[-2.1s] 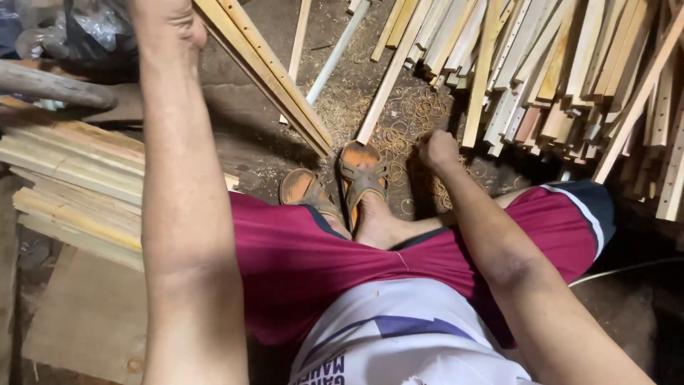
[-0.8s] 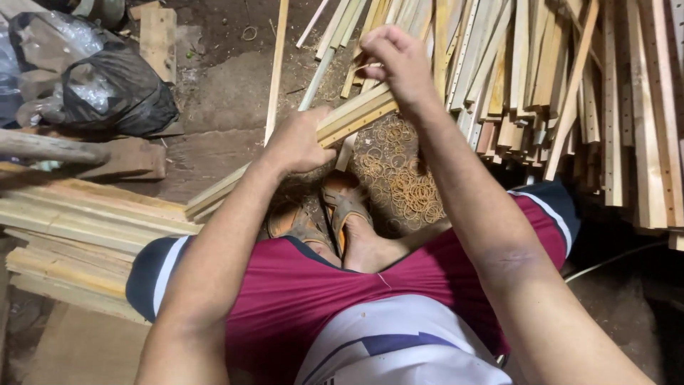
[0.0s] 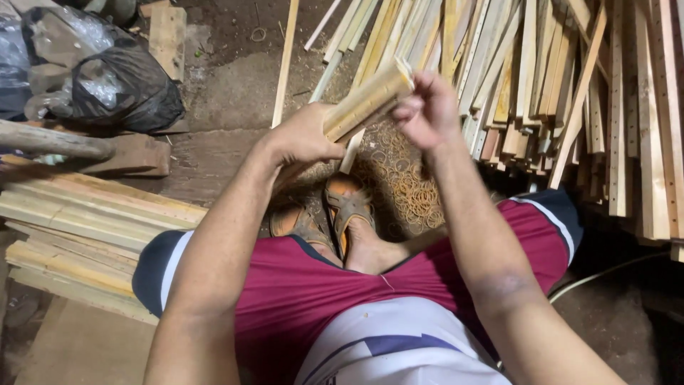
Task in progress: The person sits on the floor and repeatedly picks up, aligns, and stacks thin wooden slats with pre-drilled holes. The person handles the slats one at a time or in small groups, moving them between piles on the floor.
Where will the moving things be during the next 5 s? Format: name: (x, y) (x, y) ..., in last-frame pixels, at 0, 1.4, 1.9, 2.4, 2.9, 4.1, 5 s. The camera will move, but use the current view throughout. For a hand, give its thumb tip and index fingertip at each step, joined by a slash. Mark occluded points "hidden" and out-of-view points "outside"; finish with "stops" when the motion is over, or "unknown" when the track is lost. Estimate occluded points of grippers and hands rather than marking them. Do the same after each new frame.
bundle of wooden slats: (329, 128) (267, 135) (307, 99) (314, 101) (324, 97) (316, 110) (191, 183)
rubber band: hidden hidden hidden hidden (400, 161) (394, 45) hidden
left hand: (341, 153)/(347, 132) (302, 124)/(296, 106) (321, 118)/(317, 102) (321, 124)/(322, 98) (332, 123)/(333, 95) (347, 123)/(345, 84) (210, 168)/(200, 181)
right hand: (405, 75)/(405, 81) (384, 123)/(386, 128) (405, 186)/(413, 183) (410, 179)/(409, 179) (394, 157)/(404, 168) (406, 48)/(407, 65) (295, 232)/(298, 206)

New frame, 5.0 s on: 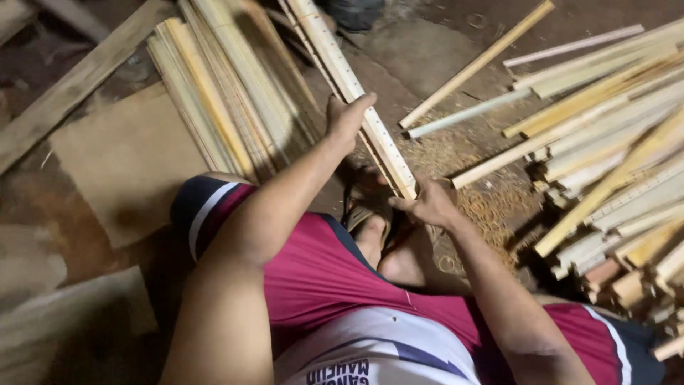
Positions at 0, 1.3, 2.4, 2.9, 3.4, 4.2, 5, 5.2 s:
bundle of wooden slats: (344, 91) (259, 71) stops
bundle of drilled wooden slats: hidden hidden hidden hidden hidden outside (564, 105) (572, 101)
left hand: (375, 93)/(349, 95) (409, 76)/(412, 74) (636, 48)/(621, 72) (656, 61)/(650, 77) outside (675, 58)/(666, 79) (645, 58)/(600, 59) (660, 44)/(623, 63)
right hand: (388, 198)/(404, 180) (381, 115)/(389, 86) (568, 214)/(569, 195) (433, 249)/(440, 269) (419, 264)/(435, 283) (634, 159)/(635, 176) (537, 207)/(513, 208) (559, 190)/(556, 183)

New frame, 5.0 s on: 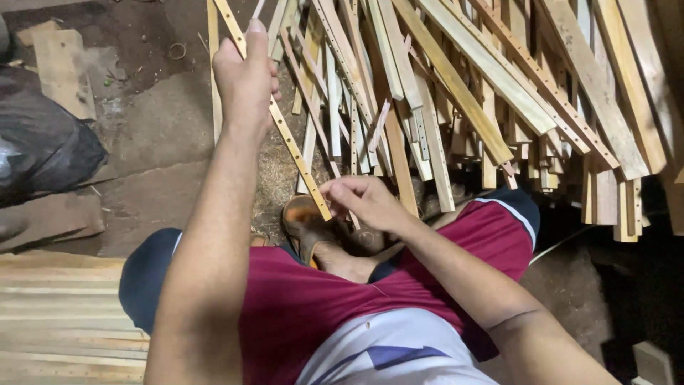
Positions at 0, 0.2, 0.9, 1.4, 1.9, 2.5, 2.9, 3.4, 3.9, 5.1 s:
bundle of drilled wooden slats: (265, 96) (255, 106) (266, 104) (251, 109) (262, 113) (268, 108) (268, 113) (277, 115) (288, 121) (293, 125)
yellow-brown wooden slat: (451, 80) (451, 80) (451, 80) (451, 80) (451, 80) (451, 80) (432, 78) (406, 93) (349, 95) hidden
pale drilled wooden slat: (486, 64) (486, 64) (486, 64) (486, 64) (486, 64) (486, 64) (486, 64) (486, 64) (486, 64) (414, 68)
left hand: (258, 23)/(246, 35) (243, 17)/(248, 45) (254, 39)/(255, 51) (219, 25)/(240, 38) (230, 33)/(253, 40) (258, 58)/(255, 57) (272, 57)/(232, 62) (280, 62)/(238, 65) (295, 74)/(263, 77) (305, 81)/(265, 78)
right hand: (333, 190)/(325, 200) (351, 131)/(346, 126) (340, 82)/(333, 82) (375, 100)/(381, 87) (384, 107)/(398, 105) (307, 188)/(296, 165) (413, 106)/(447, 92) (417, 115)/(412, 117) (353, 138)/(349, 145) (405, 116)/(421, 120)

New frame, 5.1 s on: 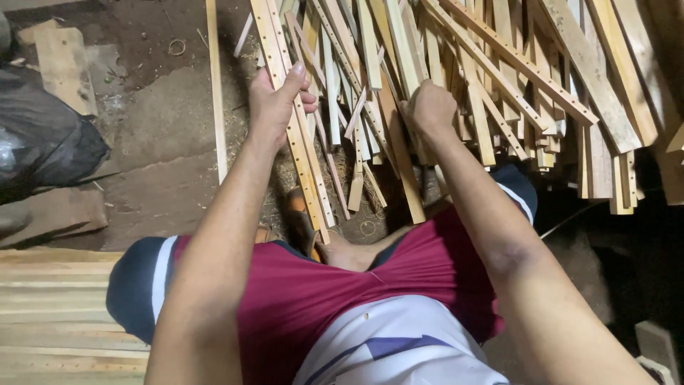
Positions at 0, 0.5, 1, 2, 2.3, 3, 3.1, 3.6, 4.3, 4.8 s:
bundle of drilled wooden slats: (291, 112) (291, 112) (283, 123) (221, 102) (224, 113) (240, 120) (242, 120) (223, 133) (215, 135) (231, 138)
pale drilled wooden slat: (406, 53) (380, 58) (297, 127) hidden hidden hidden hidden hidden hidden hidden
thin pinkish wooden slat: (323, 134) (323, 134) (323, 134) (323, 134) (323, 134) (323, 134) (323, 134) (323, 134) (287, 111) (230, 149)
left hand: (301, 67)/(262, 67) (300, 67)/(263, 70) (287, 82)/(247, 84) (214, 56)/(223, 66) (207, 67)/(222, 74) (226, 79)/(224, 95) (236, 77)/(225, 95) (210, 75)/(209, 89) (210, 85)/(207, 91) (235, 107)/(234, 107)
right hand: (400, 104)/(415, 107) (387, 109)/(391, 135) (309, 195)/(314, 192) (368, 144)/(330, 152) (346, 148)/(314, 163) (289, 199)/(295, 158) (290, 199)/(290, 162) (336, 135)/(345, 160) (321, 154)/(321, 161) (270, 148)/(278, 167)

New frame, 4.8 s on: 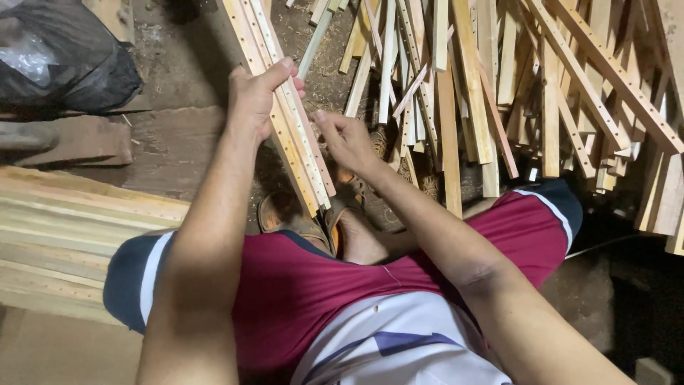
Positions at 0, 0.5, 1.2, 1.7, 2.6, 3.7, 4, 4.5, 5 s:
bundle of drilled wooden slats: (280, 96) (279, 100) (282, 92) (277, 73) (246, 88) (234, 111) (245, 104) (323, 94) (337, 128)
narrow drilled wooden slat: (419, 75) (409, 60) (401, 53) hidden hidden hidden hidden hidden hidden
rubber band: hidden hidden hidden hidden hidden hidden hidden (379, 72) (388, 21)
left hand: (292, 63)/(288, 63) (290, 54)/(284, 54) (298, 59)/(291, 57) (295, 52)/(297, 56) (249, 43)/(253, 52) (232, 32)/(221, 34) (263, 46)/(254, 40) (345, 138)/(332, 111) (344, 163)/(346, 127)
right hand: (320, 115)/(322, 137) (381, 108)/(407, 105) (404, 86)/(405, 101) (288, 166)/(321, 101) (298, 177)/(300, 138) (363, 146)/(365, 149) (361, 150)/(362, 158) (388, 71)/(385, 73) outside

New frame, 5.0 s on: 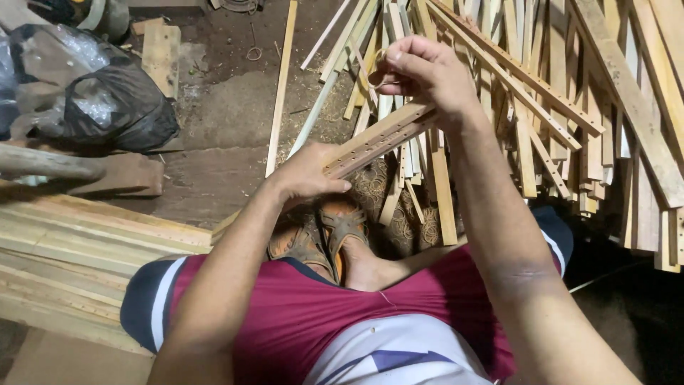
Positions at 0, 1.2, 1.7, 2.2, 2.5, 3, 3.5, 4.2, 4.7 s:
bundle of drilled wooden slats: (342, 160) (185, 107) (275, 112) (299, 97) (309, 94) (314, 98) (339, 89) (257, 95) (200, 137)
rubber band: (376, 73) (368, 130) (362, 102) (359, 138) (350, 127) (341, 74) outside hidden hidden
left hand: (347, 190)/(350, 161) (118, 38)/(137, 59) (302, 101)/(286, 93) (342, 126)/(324, 117) (354, 129)/(332, 114) (351, 100)/(349, 86) (353, 92)/(353, 83) (254, 49)/(250, 64) (313, 126)/(250, 54)
right hand: (394, 53)/(392, 56) (374, 125)/(369, 129) (376, 93)/(371, 97) (369, 124)/(365, 128) (356, 113)/(353, 119) (347, 72)/(348, 80) outside (313, 194)/(326, 129) (359, 134)/(357, 126)

